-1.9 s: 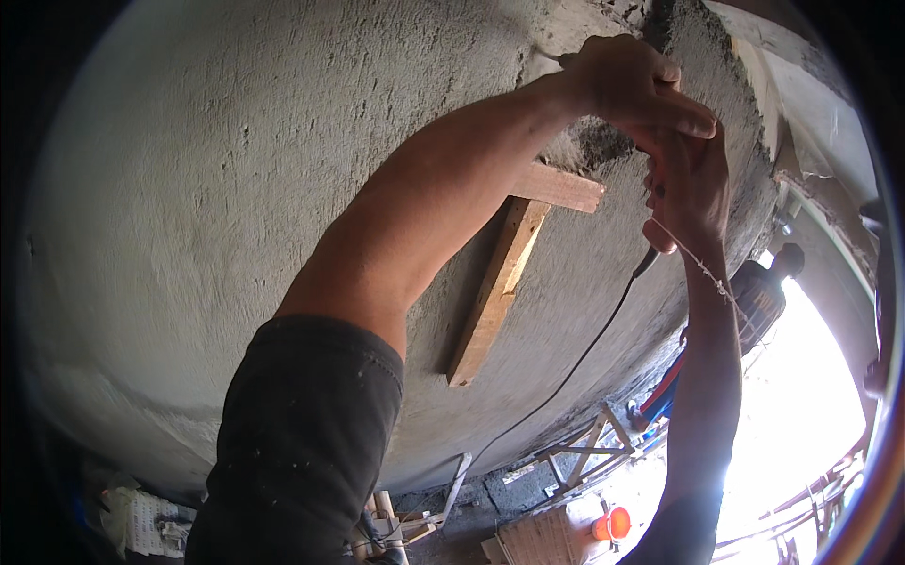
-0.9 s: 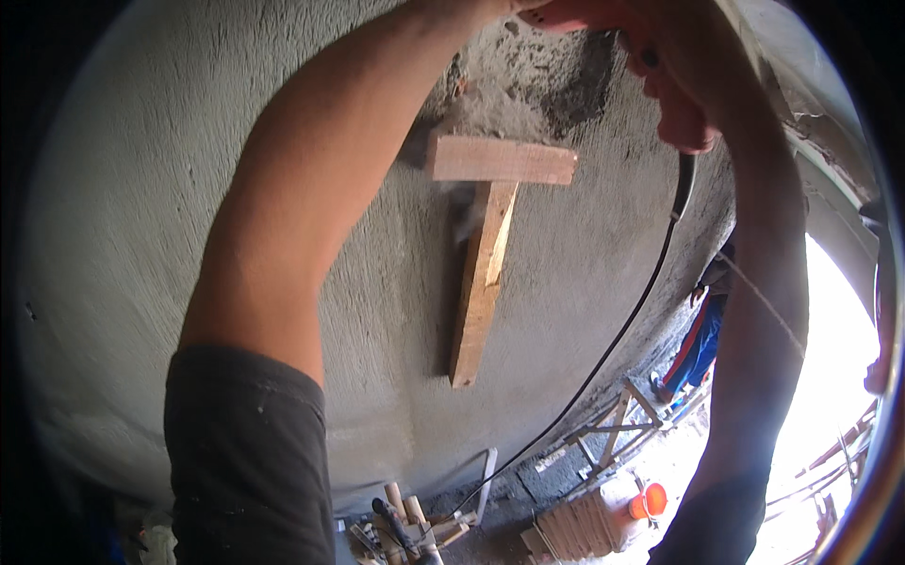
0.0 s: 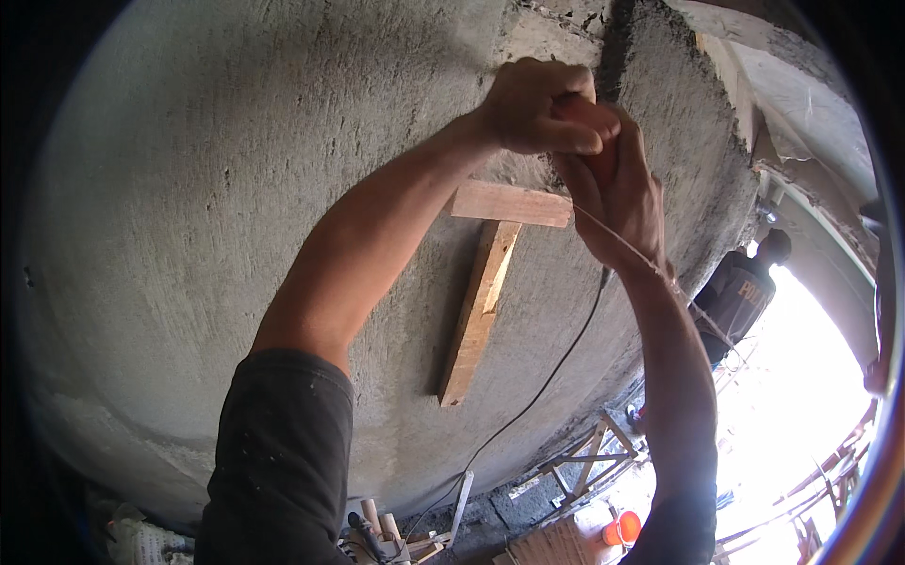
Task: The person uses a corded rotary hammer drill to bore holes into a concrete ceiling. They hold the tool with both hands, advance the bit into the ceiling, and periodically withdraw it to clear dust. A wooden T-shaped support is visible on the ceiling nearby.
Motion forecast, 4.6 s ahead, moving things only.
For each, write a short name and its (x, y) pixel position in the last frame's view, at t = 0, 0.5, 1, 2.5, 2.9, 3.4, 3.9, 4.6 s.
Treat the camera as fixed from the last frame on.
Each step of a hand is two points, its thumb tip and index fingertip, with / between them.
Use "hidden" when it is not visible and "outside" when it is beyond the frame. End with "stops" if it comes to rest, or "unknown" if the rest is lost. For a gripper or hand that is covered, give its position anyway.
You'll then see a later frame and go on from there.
red corded power drill: (591, 124) (603, 79) (625, 96) (639, 101) (622, 96) (612, 116) (611, 143) (572, 60)
left hand: (594, 147)/(577, 109) (583, 18)/(566, 19) (650, 59)/(627, 63) outside/(596, 5) outside/(618, 39) (669, 117)/(631, 113) (621, 183)/(589, 133) (554, 33)/(536, 40)
right hand: (564, 151)/(602, 113) (597, 71)/(592, 46) (629, 82)/(636, 76) (579, 57)/(573, 53) (597, 78)/(602, 65) (621, 104)/(636, 98) (582, 162)/(610, 147) (542, 87)/(557, 55)

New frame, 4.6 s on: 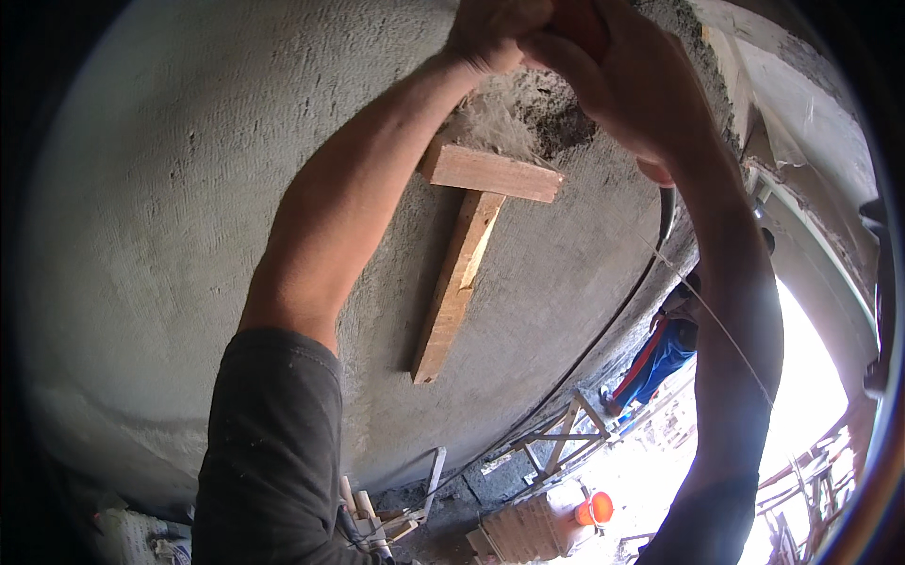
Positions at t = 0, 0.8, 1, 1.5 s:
red corded power drill: (577, 28) (619, 68) (614, 89) (637, 106)
left hand: (559, 1)/(537, 7) (649, 19)/(645, 43) (635, 49)/(631, 55) (652, 61)/(619, 66)
right hand: (545, 49)/(563, 20) (614, 35)/(621, 43) (627, 76)/(629, 76) (725, 313)/(689, 276)

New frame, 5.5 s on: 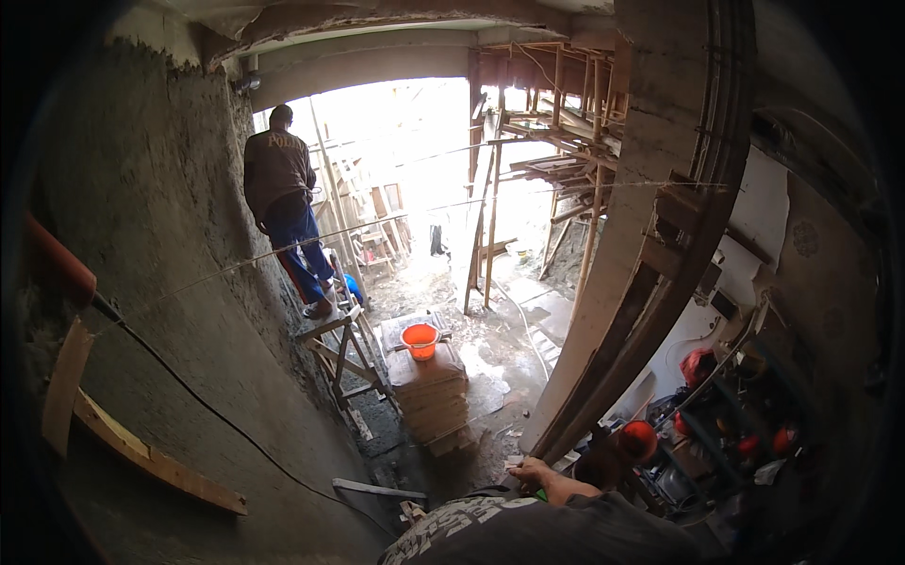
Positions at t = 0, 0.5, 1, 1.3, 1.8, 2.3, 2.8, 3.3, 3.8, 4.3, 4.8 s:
right hand: (507, 472)/(517, 475) (508, 478)/(513, 475) (477, 452)/(485, 447) (303, 328)/(293, 298) unknown

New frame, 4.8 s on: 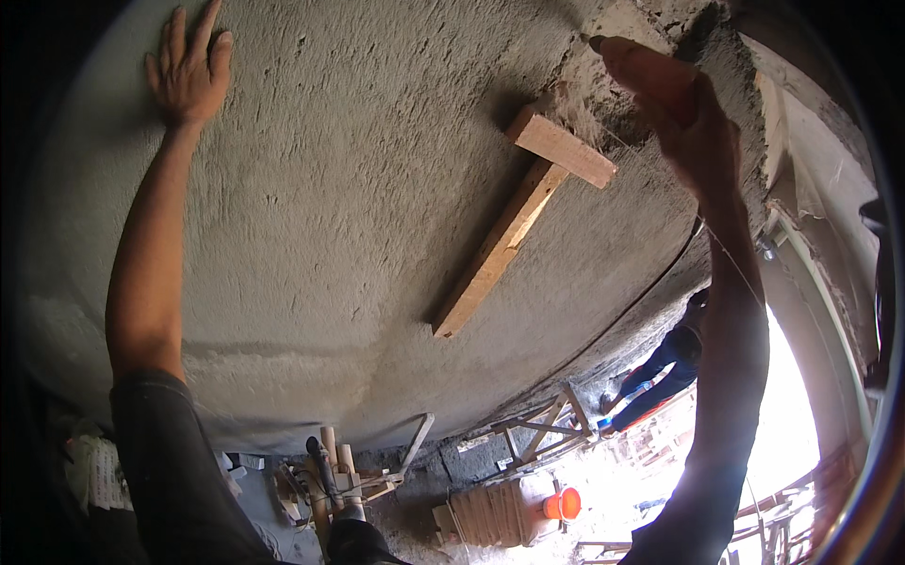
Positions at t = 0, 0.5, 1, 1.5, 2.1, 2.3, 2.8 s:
red corded power drill: (662, 81) (669, 37) (690, 55) (690, 71) (687, 102) (682, 109) (650, 129)
right hand: (640, 96)/(675, 66) (654, 41)/(635, 29) (693, 51)/(696, 48) (696, 66)/(704, 68) (683, 104)/(697, 115) (678, 115)/(689, 127) (632, 140)/(657, 151)

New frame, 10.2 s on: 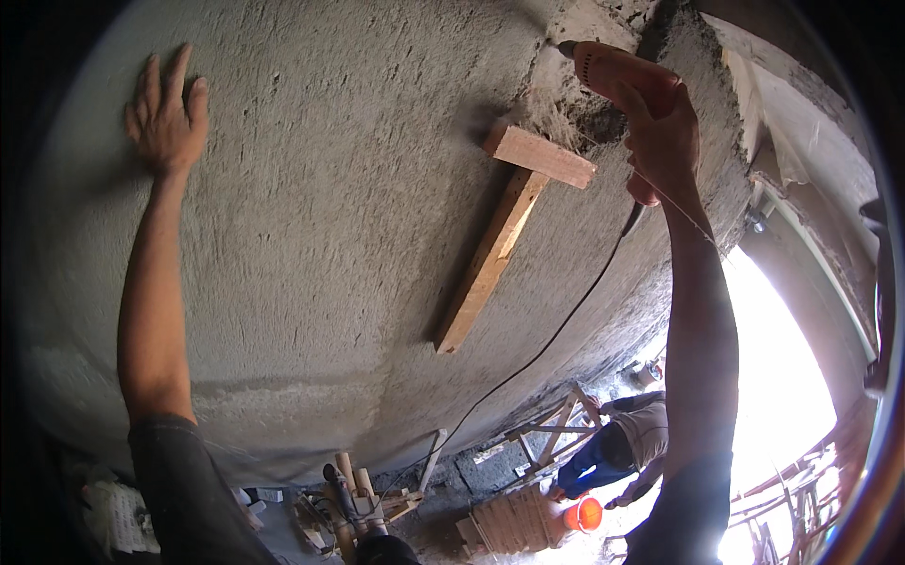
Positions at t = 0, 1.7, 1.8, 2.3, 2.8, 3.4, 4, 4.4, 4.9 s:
red corded power drill: (633, 79) (646, 82) (644, 84) (624, 57) (646, 50) (642, 82) (626, 62) (645, 53) (644, 82)
right hand: (616, 89)/(644, 88) (638, 87)/(657, 95) (630, 89)/(653, 95) (611, 66)/(632, 38) (634, 42)/(643, 36) (630, 88)/(652, 92) (614, 72)/(640, 54) (642, 48)/(637, 41) (634, 85)/(653, 93)

